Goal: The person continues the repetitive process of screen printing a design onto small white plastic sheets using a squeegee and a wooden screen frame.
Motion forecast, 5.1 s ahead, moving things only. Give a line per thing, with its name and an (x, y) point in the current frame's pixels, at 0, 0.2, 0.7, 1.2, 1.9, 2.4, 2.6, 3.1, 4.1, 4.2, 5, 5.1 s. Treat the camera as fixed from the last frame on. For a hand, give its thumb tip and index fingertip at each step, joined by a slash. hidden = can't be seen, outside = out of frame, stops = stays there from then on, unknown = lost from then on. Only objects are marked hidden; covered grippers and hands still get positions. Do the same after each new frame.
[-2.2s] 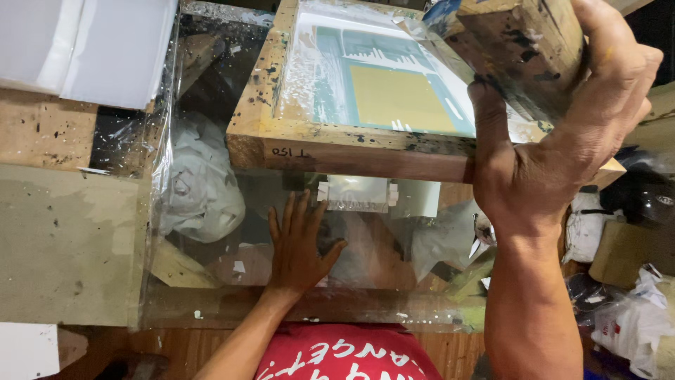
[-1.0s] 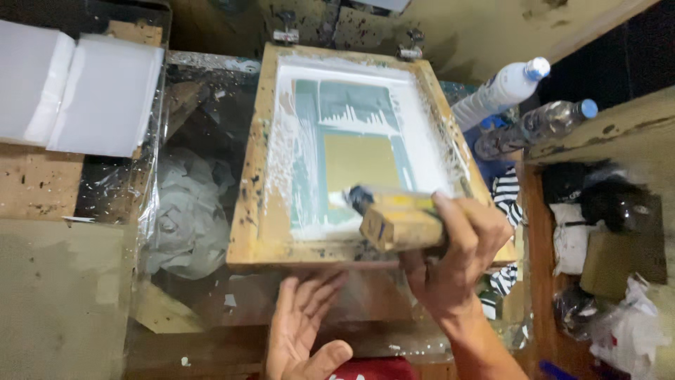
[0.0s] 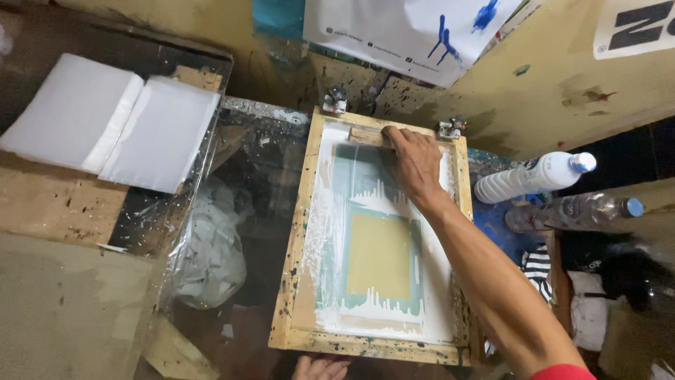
wooden screen printing frame: (378, 234) (379, 226) (381, 223) (377, 224) (376, 220) (372, 216) (373, 220) (372, 218) (378, 227) (367, 230) (433, 171) (442, 173)
wooden squeegee: (382, 139) (380, 174) (382, 319) (369, 216) (362, 289) (358, 267) (361, 231) (365, 273) (376, 214) (399, 257) (577, 136) (580, 135)
small white plastic sheet: (372, 275) (372, 275) (372, 275) (372, 275) (372, 275) (372, 275) (372, 275) (372, 275) (372, 275) (372, 275) (372, 275) (372, 258)
left hand: (313, 358)/(327, 353) outside/(318, 357) outside/(319, 377) outside/(328, 370) (331, 354)/(328, 347) (330, 353)/(326, 350) (330, 355)/(325, 344) (331, 353)/(326, 352) (335, 376)/(312, 369) outside/(327, 367) (348, 205)/(350, 199) (346, 206)/(346, 212)
right hand: (388, 160)/(387, 144) (399, 194)/(389, 176) (402, 349)/(389, 315) (380, 230)/(377, 217) (378, 309)/(366, 275) (380, 288)/(364, 255) (374, 256)/(366, 221) (377, 297)/(369, 256) (381, 241)/(383, 202) (404, 286)/(419, 241) (555, 146)/(658, 124) (554, 148)/outside

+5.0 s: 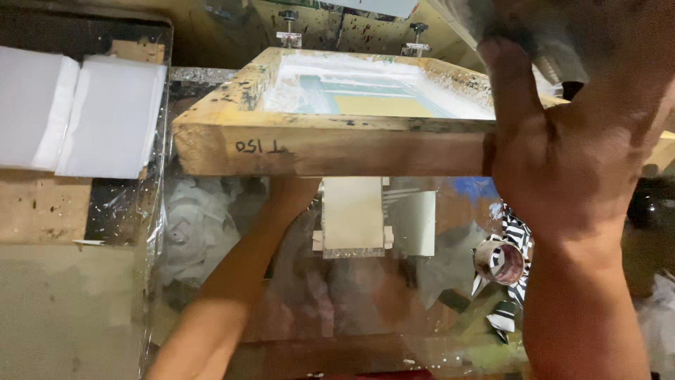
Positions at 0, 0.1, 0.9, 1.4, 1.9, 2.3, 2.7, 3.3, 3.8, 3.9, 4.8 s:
wooden screen printing frame: (371, 103) (381, 103) (391, 123) (381, 163) (363, 181) (360, 185) (358, 183) (354, 180) (352, 176) (354, 179) (354, 182)
wooden squeegee: (517, 30) (519, 29) (526, 60) (478, 151) (389, 230) (350, 106) (345, 171) (359, 244) (343, 241) (340, 227) (345, 256)
small white plastic sheet: (352, 211) (353, 214) (360, 224) (154, 297) (116, 325) (116, 325) (116, 325) (116, 325) hidden hidden hidden
left hand: (322, 165)/(324, 159) (322, 167)/(323, 173) (323, 199)/(322, 183) (77, 298)/(71, 293) (333, 344)/(290, 323) (336, 335)/(306, 333) (331, 335)/(307, 329) (319, 317)/(307, 311) (318, 315)/(313, 320) (319, 314)/(312, 306) (320, 314)/(314, 312)
right hand: (499, 50)/outside (498, 53)/outside (477, 85)/(666, 11) (461, 187)/(562, 134) (393, 249)/(405, 213) (371, 136)/(354, 92) (363, 192)/(343, 160) (374, 273)/(361, 233) (370, 257)/(344, 230) (360, 241)/(341, 215) (372, 276)/(346, 241)

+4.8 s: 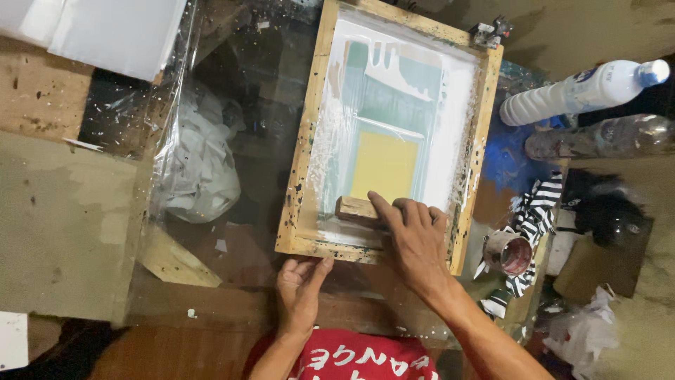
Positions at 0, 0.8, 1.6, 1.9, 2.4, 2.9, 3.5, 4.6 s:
wooden screen printing frame: (392, 137) (393, 136) (471, 26) (455, 29) (475, 38) (456, 84) (434, 134) (395, 145)
wooden squeegee: (371, 212) (387, 94) hidden hidden outside (602, 128) (475, 209) (406, 62)
small white plastic sheet: hidden hidden (387, 171) (381, 169) (383, 172) (237, 185) (115, 216) (115, 216)
left hand: (330, 265)/(322, 263) (330, 276)/(312, 277) (372, 120)/(374, 101) (369, 122)/(368, 114) (376, 126)/(368, 114) (165, 156)/(155, 152) (354, 303)/(315, 258) (351, 293)/(322, 276)
right hand: (396, 238)/(377, 197) (399, 125)/(393, 76) outside outside outside unknown

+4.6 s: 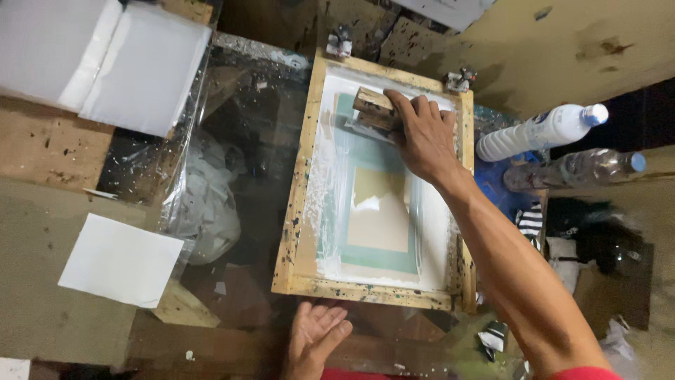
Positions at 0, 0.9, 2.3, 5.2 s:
wooden squeegee: (384, 114) (372, 240) (394, 71) (400, 78)
left hand: (344, 329)/(317, 313) (346, 328)/(326, 314) (349, 322)/(316, 314) (157, 110)/(167, 123)
right hand: (399, 139)/(392, 95) (396, 265)/(380, 225) (396, 99)/(392, 56) unknown

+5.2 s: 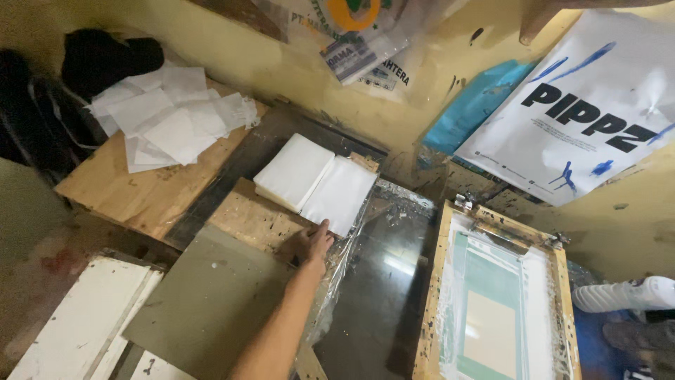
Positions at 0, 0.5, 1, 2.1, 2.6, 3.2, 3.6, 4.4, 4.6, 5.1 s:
thin stack of translucent plastic sheets: (340, 195) (339, 197) (330, 256) outside outside outside outside outside outside outside
left hand: (331, 221)/(328, 230) (328, 227)/(322, 234) (313, 288)/(306, 298) (333, 371)/outside outside outside outside outside outside outside

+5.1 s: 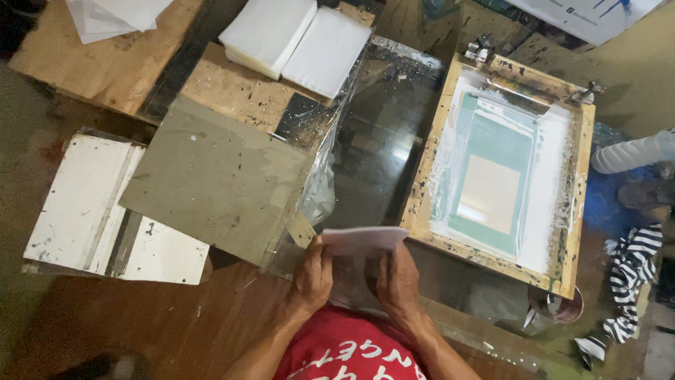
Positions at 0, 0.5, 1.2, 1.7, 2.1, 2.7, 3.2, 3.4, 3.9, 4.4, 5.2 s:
wooden screen printing frame: (498, 171) (498, 171) (498, 171) (498, 171) (520, 159) (581, 114) (585, 110) (586, 110) (584, 112) (582, 114) (577, 117)
thin stack of translucent plastic sheets: (364, 243) (352, 268) (376, 304) (367, 290) (394, 276) (468, 202) (461, 201) (464, 205) (469, 210) (475, 212) (483, 215)
left hand: (329, 255)/(334, 247) (331, 286)/(333, 285) (352, 320)/(354, 315) (345, 303)/(349, 298) (371, 283)/(372, 285) (441, 207)/(441, 210) (442, 194)/(440, 191) (444, 193)/(442, 190) (451, 194)/(449, 174) (459, 192)/(460, 171) (479, 194)/(462, 170)
right hand: (388, 260)/(384, 258) (380, 288)/(389, 296) (410, 322)/(400, 317) (500, 288)/(523, 263) (544, 275)/(588, 244) outside outside outside outside outside outside

